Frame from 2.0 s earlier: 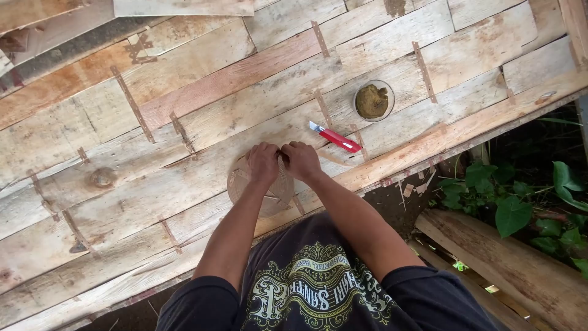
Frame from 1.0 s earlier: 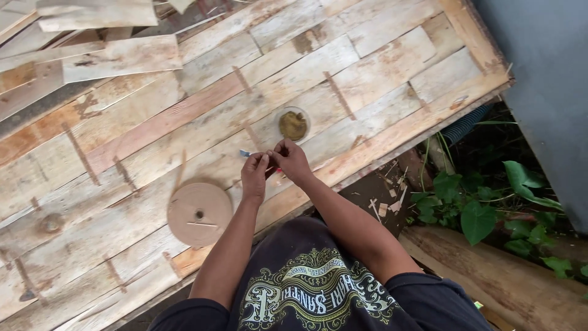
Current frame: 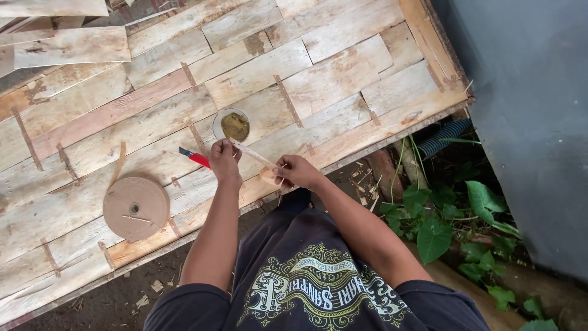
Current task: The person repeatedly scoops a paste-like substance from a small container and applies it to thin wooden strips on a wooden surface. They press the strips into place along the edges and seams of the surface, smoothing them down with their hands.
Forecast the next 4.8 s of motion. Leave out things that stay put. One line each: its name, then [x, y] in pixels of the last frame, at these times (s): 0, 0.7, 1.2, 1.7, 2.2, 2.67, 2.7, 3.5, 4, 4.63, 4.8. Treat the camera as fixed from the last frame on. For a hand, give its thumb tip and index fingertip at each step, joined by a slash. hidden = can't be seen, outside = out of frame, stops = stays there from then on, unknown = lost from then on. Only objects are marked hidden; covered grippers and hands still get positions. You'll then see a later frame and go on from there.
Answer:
small clear bowl with yellow-brown contents: [231, 126] [248, 104] [308, 85] stops
strip of perforated brown paper tape: [257, 156] [322, 111] [342, 99] [382, 82] [393, 83] [394, 82] [394, 81] [389, 55] [336, 77] [295, 82] [290, 81]
left hand: [225, 140]/[227, 141] [258, 119]/[259, 120] [323, 107]/[321, 99] [364, 111]/[361, 92] [395, 101]/[380, 81] [395, 103]/[379, 81] [395, 103]/[379, 82] [389, 77]/[379, 74] [324, 64]/[332, 71] [269, 73]/[253, 68] [315, 97]/[305, 73]
right hand: [274, 170]/[277, 170] [318, 105]/[324, 104] [345, 108]/[351, 103] [377, 95]/[379, 97] [401, 87]/[404, 88] [400, 87]/[401, 85] [401, 86]/[401, 84] [398, 69]/[400, 71] [343, 86]/[341, 87] [323, 95]/[326, 103] [322, 91]/[326, 100]

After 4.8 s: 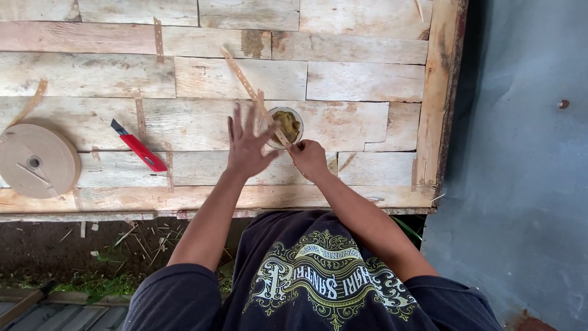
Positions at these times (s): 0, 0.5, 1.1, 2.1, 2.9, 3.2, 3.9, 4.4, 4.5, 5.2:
strip of perforated brown paper tape: [265, 112] [265, 111] [300, 151] [333, 163] [378, 188] [353, 163] [261, 136] [260, 146] [261, 152] [262, 178]
left hand: [279, 149]/[280, 119] [278, 159]/[283, 133] [279, 155]/[285, 135] [287, 146]/[280, 126] [377, 189]/[369, 182] [346, 175]/[343, 175] [266, 153]/[268, 155] [261, 159]/[263, 159] [265, 165]/[267, 165] [268, 204]/[270, 207]
right hand: [292, 143]/[294, 152] [286, 147]/[288, 154] [318, 167]/[321, 172] [378, 187]/[378, 194] [385, 189]/[383, 188] [362, 165]/[360, 161] [282, 157]/[256, 141] [281, 155]/[257, 136] [280, 153]/[256, 133] [276, 156]/[255, 138]

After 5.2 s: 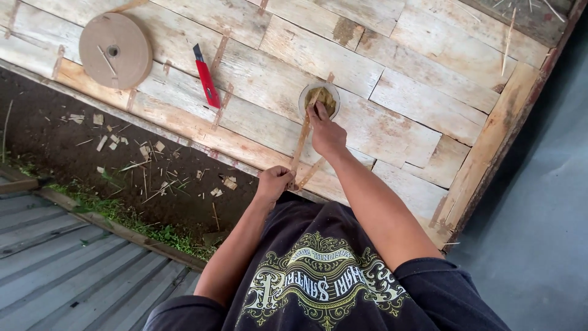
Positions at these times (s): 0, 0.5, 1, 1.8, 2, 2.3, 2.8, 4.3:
strip of perforated brown paper tape: [300, 147] [350, 141] [426, 177] [472, 151] [502, 139] [479, 151] [484, 132] [498, 107]
left hand: [295, 174]/[294, 178] [358, 172]/[354, 172] [415, 177]/[410, 176] [374, 93]/[374, 101] [397, 130]/[399, 142] [435, 101]/[446, 119] [490, 74]/[485, 74] [526, 53]/[528, 53]
right hand: [322, 132]/[310, 108] [370, 141]/[358, 132] [429, 184]/[431, 183] [498, 147]/[494, 152] [528, 130]/[521, 135] [530, 167]/[521, 172] [481, 202]/[475, 203] [470, 163]/[464, 167]

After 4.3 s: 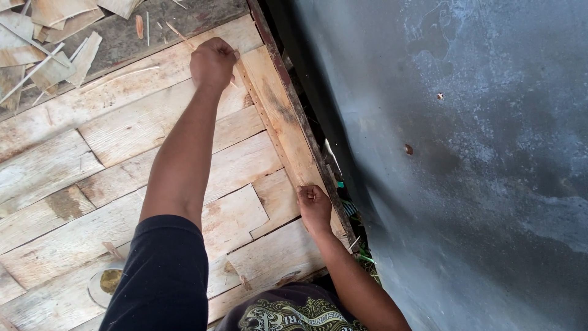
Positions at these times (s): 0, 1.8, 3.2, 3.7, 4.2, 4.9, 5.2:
strip of perforated brown paper tape: [267, 124] [265, 126] [301, 197] [302, 201] [300, 201] [283, 155] [275, 148]
left hand: [236, 53]/[234, 59] [232, 48]/[231, 52] [314, 157]/[297, 124] [313, 156]/[296, 123] [315, 155]/[296, 123] [329, 203]/[323, 174] [314, 198]/[309, 170]
right hand: [298, 188]/[298, 194] [293, 187]/[298, 197] [309, 221]/[321, 230] [314, 225]/[324, 226] [314, 225]/[326, 228] [309, 223]/[320, 222] [308, 218]/[319, 219]

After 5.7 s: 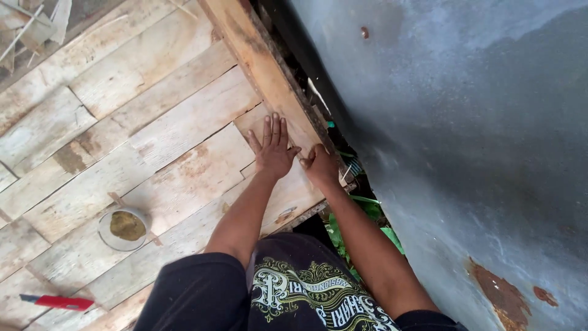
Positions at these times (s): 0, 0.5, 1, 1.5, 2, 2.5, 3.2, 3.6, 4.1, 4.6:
strip of perforated brown paper tape: [260, 95] [259, 97] [301, 154] [326, 169] [311, 166] [272, 161] [260, 69] outside outside outside
left hand: [300, 144]/[283, 119] [301, 147]/[280, 116] [299, 147]/[279, 115] [300, 152]/[280, 115] [297, 145]/[290, 138] [258, 157]/[256, 160] [189, 20]/[185, 21] outside [222, 7]/outside [228, 12]/outside
right hand: [302, 157]/[311, 155] [301, 169]/[306, 170] [310, 162]/[312, 163] [320, 160]/[322, 160] [305, 164]/[306, 159] [275, 165]/[276, 162] [253, 60]/[254, 60] outside/[235, 7] outside outside

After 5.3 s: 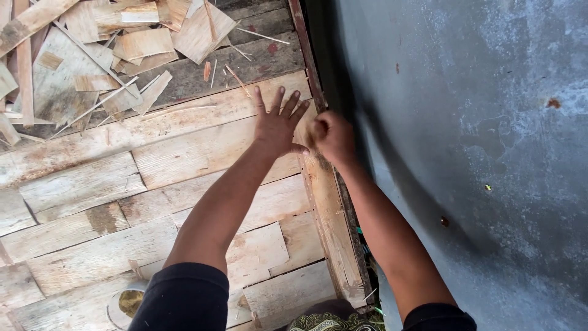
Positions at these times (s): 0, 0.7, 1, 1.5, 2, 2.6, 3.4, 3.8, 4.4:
strip of perforated brown paper tape: [312, 133] [322, 60] [313, 53] [290, 136] [292, 235] [285, 262] [301, 104] [307, 97] [305, 91]
left hand: [309, 152]/[305, 104] [313, 155]/[309, 115] [315, 154]/[309, 116] [286, 146]/[285, 145] [287, 244]/[284, 239] [284, 272]/[281, 266] [289, 139]/[286, 115] [307, 140]/[303, 106] [310, 143]/[305, 108]
right hand: [312, 122]/[318, 119] [296, 97]/[322, 62] [291, 89]/[317, 58] [301, 144]/[298, 131] [309, 221]/[296, 220] [293, 261]/[295, 251] [306, 97]/[308, 97] [307, 91]/[310, 91] [303, 88]/[311, 85]

